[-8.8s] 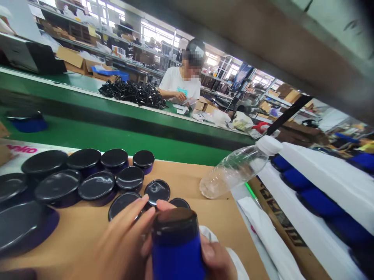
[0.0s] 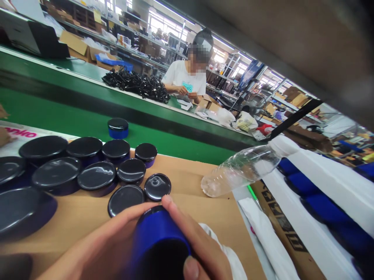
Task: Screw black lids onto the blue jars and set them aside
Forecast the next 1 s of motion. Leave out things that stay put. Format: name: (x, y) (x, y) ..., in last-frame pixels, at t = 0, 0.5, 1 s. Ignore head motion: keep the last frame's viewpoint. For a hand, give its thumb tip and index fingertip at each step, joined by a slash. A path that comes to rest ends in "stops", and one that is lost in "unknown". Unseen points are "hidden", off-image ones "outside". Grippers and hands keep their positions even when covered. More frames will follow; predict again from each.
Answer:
blue jar with black lid: (161, 245) (168, 255) (178, 177)
right hand: outside/(159, 201) (178, 241)/(171, 185) (166, 177)/(177, 159)

